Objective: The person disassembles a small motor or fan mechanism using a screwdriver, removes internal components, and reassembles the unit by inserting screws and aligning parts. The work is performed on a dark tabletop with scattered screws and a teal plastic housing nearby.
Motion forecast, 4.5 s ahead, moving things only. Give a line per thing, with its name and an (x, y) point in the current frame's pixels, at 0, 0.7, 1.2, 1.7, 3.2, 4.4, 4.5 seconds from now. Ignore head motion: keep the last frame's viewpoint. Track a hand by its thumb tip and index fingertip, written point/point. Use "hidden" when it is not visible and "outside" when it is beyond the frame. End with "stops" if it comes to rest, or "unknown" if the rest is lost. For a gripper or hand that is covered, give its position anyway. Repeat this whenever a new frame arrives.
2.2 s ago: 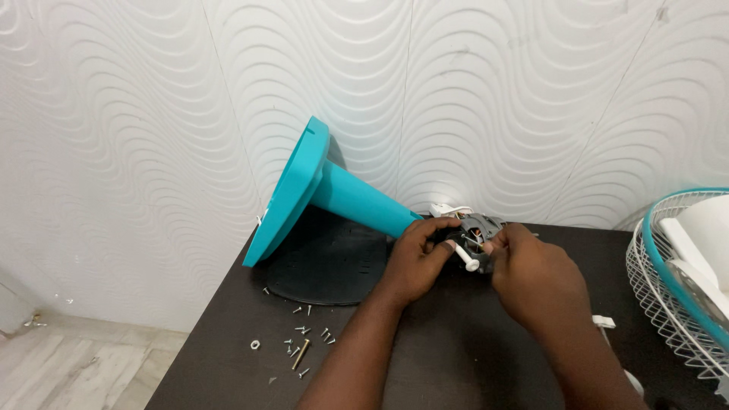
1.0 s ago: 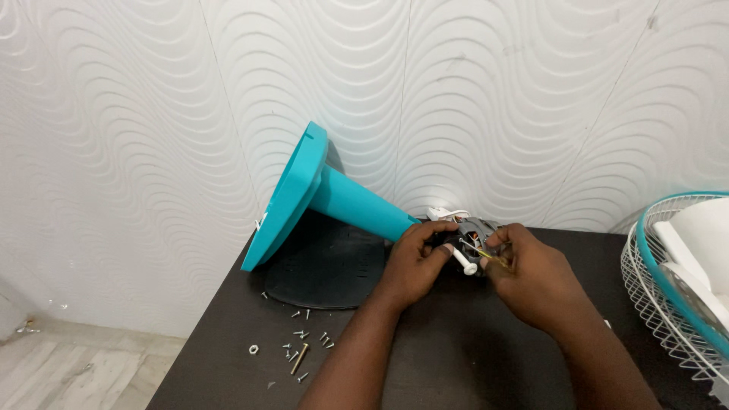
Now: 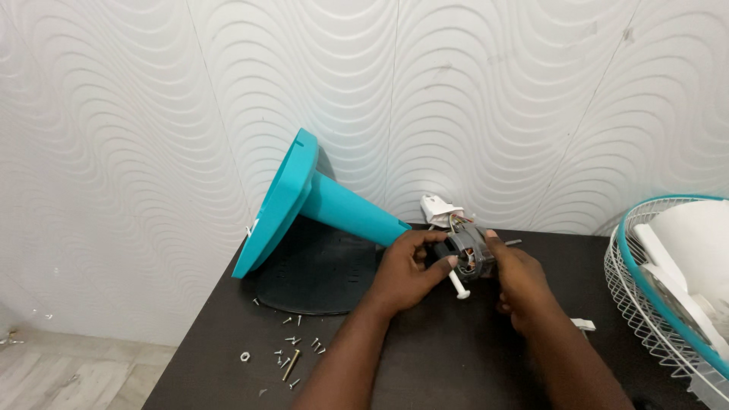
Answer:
yellow screwdriver: hidden hidden (503, 267) (506, 305) (470, 307) stops
white plastic crank disc: (598, 375) (598, 375) (598, 375) (598, 375) (598, 375) (455, 248) (454, 249)
left hand: (455, 263)/(446, 239) (465, 288)/(459, 219) (466, 289)/(446, 218) (466, 289)/(445, 230) (462, 281)/(446, 243) (462, 287)/(446, 245) (462, 288)/(444, 239)
right hand: (492, 235)/(486, 259) (486, 232)/(477, 257) (500, 238)/(486, 261) (497, 272)/(505, 272) (537, 316)/(548, 316) (458, 269)/(462, 245) (457, 269)/(456, 245)

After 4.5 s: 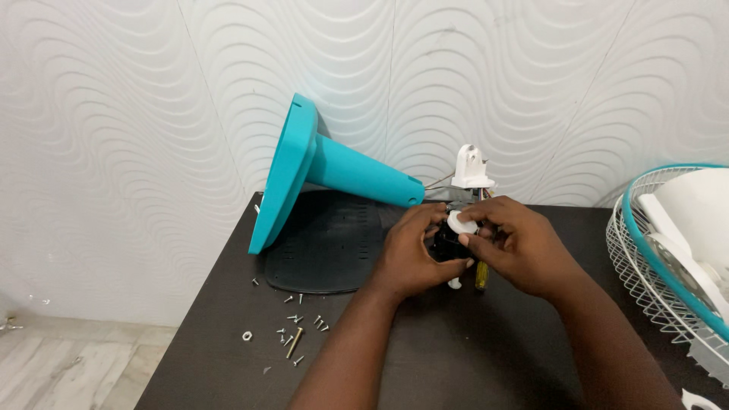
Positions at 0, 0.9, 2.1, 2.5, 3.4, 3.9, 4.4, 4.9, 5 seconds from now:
white plastic crank disc: (461, 222) (462, 221) (450, 217) (448, 215) (452, 228) (462, 232) stops
left hand: (468, 263)/(448, 214) (470, 265)/(447, 215) (470, 265)/(442, 212) (474, 265)/(438, 204) (470, 267)/(439, 205) (467, 252)/(453, 219) (459, 241)/(453, 225) stops
right hand: (463, 244)/(461, 220) (480, 225)/(472, 216) (451, 226)/(454, 211) (457, 228)/(455, 209) (455, 251)/(467, 217) (473, 254)/(482, 230) stops

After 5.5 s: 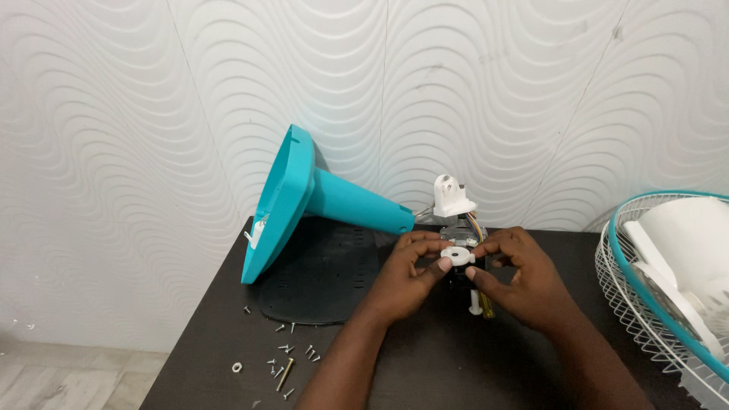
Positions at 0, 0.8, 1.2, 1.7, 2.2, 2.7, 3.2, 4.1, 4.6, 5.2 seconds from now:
white plastic crank disc: (457, 255) (455, 257) (455, 256) (461, 257) (446, 251) stops
teal plastic fan stand: (308, 197) (308, 197) (308, 197) (308, 197) (313, 199) (318, 199) (323, 198) (308, 200) stops
left hand: (449, 263)/(449, 247) (466, 266)/(451, 249) (468, 266)/(444, 256) (423, 242)/(429, 228) (424, 235)/(428, 211) (437, 236)/(430, 211) (433, 230)/(436, 209) (419, 226)/(415, 214) (433, 228)/(433, 235) (440, 241)/(449, 237)
right hand: (468, 277)/(474, 255) (467, 281)/(482, 240) (475, 276)/(490, 233) (464, 276)/(483, 231) (447, 271)/(483, 225) (446, 271)/(482, 229) (448, 270)/(484, 230) (452, 266)/(495, 225) (447, 271)/(493, 223) (451, 272)/(488, 224)

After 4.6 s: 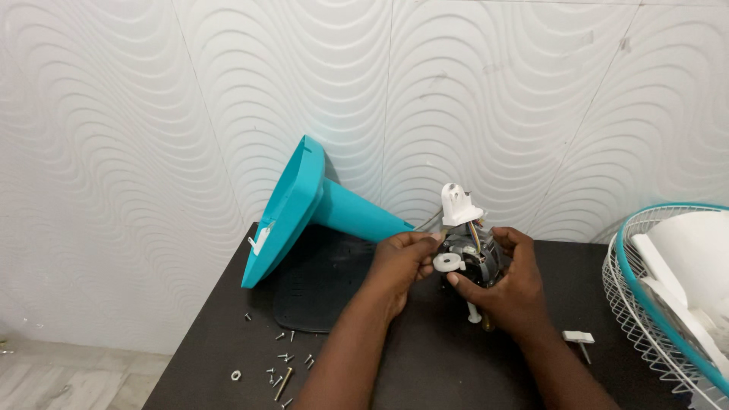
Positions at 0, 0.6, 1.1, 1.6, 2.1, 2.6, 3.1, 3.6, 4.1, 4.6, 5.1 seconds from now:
fan motor assembly with white bracket: (469, 255) (475, 256) (473, 255) (475, 256) (473, 256) (475, 256) (473, 257) (470, 257) (464, 253) (460, 250) (459, 237)
white plastic crank disc: (448, 262) (454, 261) (454, 263) (461, 265) (459, 267) (462, 268) (462, 268) (461, 266) (452, 260) stops
left hand: (439, 235)/(440, 242) (447, 249)/(455, 244) (443, 251)/(449, 252) (448, 250)/(450, 257) (438, 251)/(452, 259) (448, 254)/(454, 259) (449, 253)/(451, 260) (451, 251)/(456, 259) (456, 252)/(448, 251) (465, 262)/(451, 252) (463, 265)/(452, 257)
right hand: (454, 278)/(500, 231) (458, 280)/(496, 232) (461, 281)/(489, 234) (468, 269)/(487, 236) (463, 273)/(483, 237) (465, 270)/(484, 237) (465, 271)/(483, 235) (456, 290)/(486, 239) (456, 280)/(482, 234) (489, 249)/(488, 243) (429, 270)/(442, 258)

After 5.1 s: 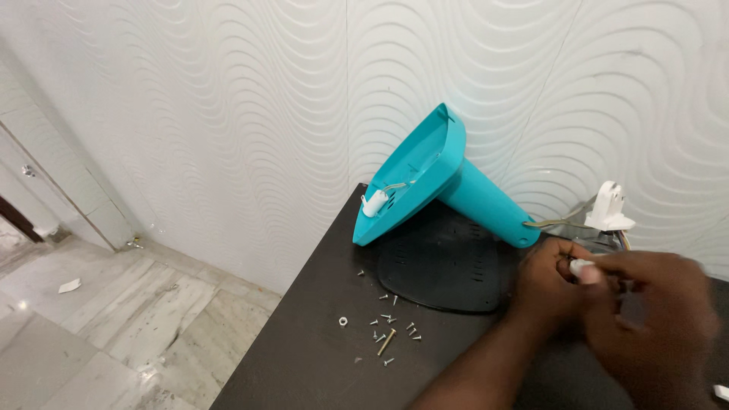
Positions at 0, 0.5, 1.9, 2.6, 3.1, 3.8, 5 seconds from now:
fan motor assembly with white bracket: (604, 240) (606, 252) (593, 252) (601, 251) (603, 248) (602, 245) (597, 244)
small silver screw: (360, 272) (351, 264) hidden (592, 262) (594, 262) hidden hidden
right hand: (580, 270)/(600, 260) (355, 274)/(353, 261) (620, 264)/(624, 252) (607, 265)/(602, 254) (608, 267)/(601, 260) (603, 281)/(604, 273) (597, 274)/(587, 258)

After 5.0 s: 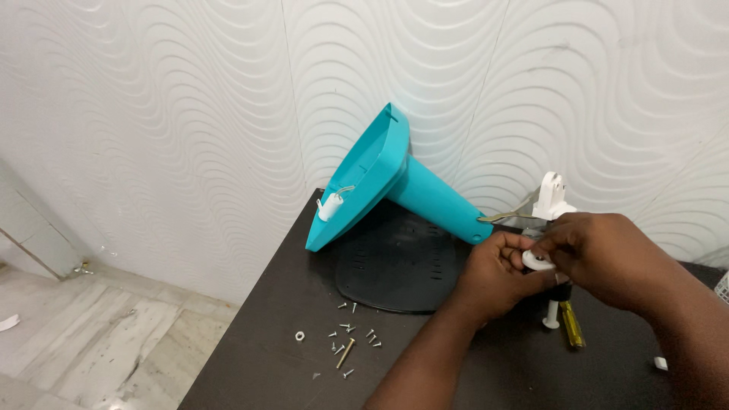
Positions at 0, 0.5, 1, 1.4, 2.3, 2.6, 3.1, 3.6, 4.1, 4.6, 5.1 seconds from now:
fan motor assembly with white bracket: (544, 237) (546, 236) (544, 236) (545, 236) (548, 239) (548, 238) (553, 253) (548, 248) stops
yellow screwdriver: (572, 323) (572, 323) (572, 323) (572, 323) (572, 323) (572, 323) (572, 323) (565, 312) (582, 295) (564, 290) (606, 200)
right hand: (545, 266)/(536, 251) (543, 261)/(541, 254) (549, 252)/(551, 251) (539, 254)/(551, 255) (555, 264)/(546, 257) (557, 266)/(551, 254) (584, 282)/(592, 285) (566, 324)/(601, 334) (617, 274)/(630, 282) (565, 307)/(575, 297) (619, 192)/(618, 189)

